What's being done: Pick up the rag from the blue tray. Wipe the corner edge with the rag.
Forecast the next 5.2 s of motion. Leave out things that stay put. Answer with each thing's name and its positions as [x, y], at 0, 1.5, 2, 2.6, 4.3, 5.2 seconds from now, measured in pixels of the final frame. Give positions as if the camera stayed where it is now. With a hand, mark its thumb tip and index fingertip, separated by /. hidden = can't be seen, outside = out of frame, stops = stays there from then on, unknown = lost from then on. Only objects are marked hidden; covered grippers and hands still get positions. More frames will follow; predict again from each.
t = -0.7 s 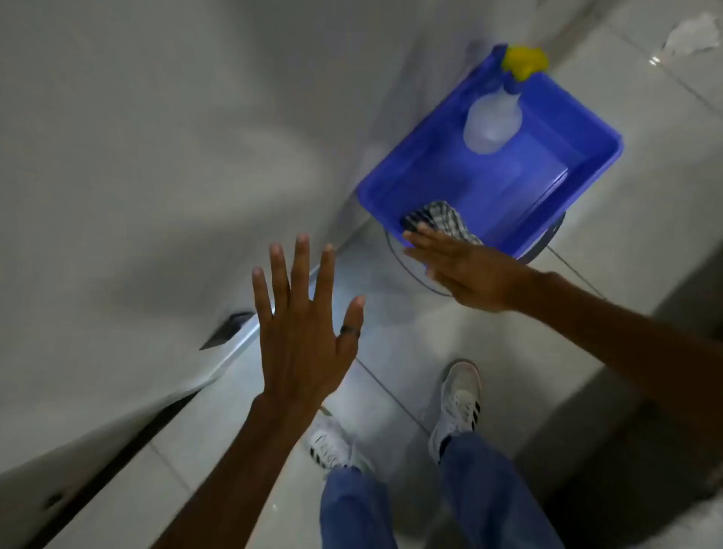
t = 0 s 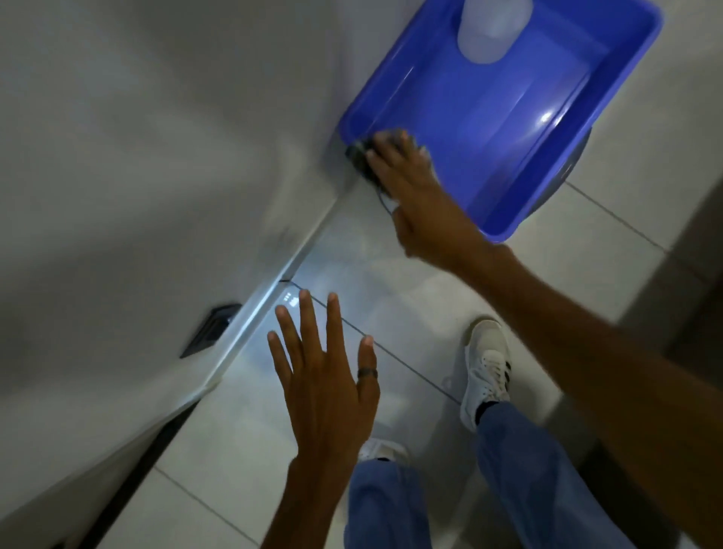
black and white checkered rag: [386, 161] [359, 180] [300, 275] [305, 273] [312, 249] [348, 188]
left hand: [368, 338]/[328, 295] [295, 263]/[298, 226] [296, 262]/[298, 224] [299, 257]/[301, 217] [277, 286]/[279, 250] [297, 264]/[298, 226]
right hand: [409, 206]/[380, 153] [347, 187]/[364, 176] [273, 287]/[298, 263] [278, 283]/[302, 260] [295, 260]/[312, 243] [338, 201]/[350, 188]

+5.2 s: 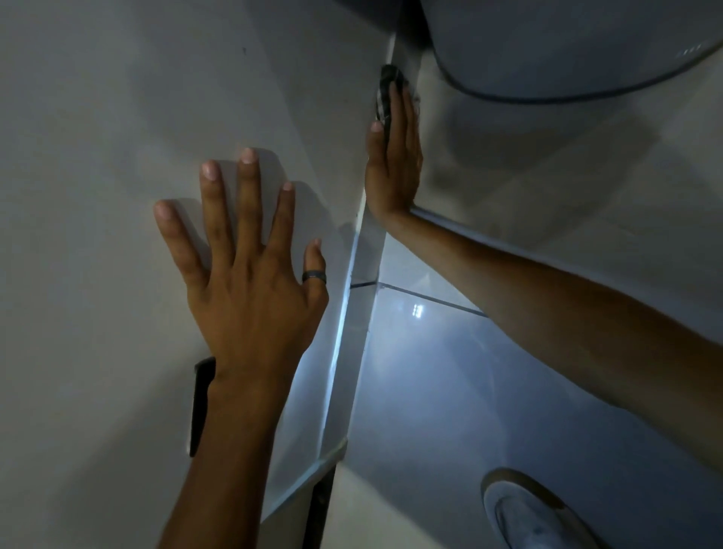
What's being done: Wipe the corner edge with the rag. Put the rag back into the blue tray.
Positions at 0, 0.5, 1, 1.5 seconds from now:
black and white checkered rag: [392, 98] [386, 263] [380, 451] hidden
left hand: [314, 238]/[280, 167] [318, 205]/[294, 143] [312, 279]/[282, 210] outside

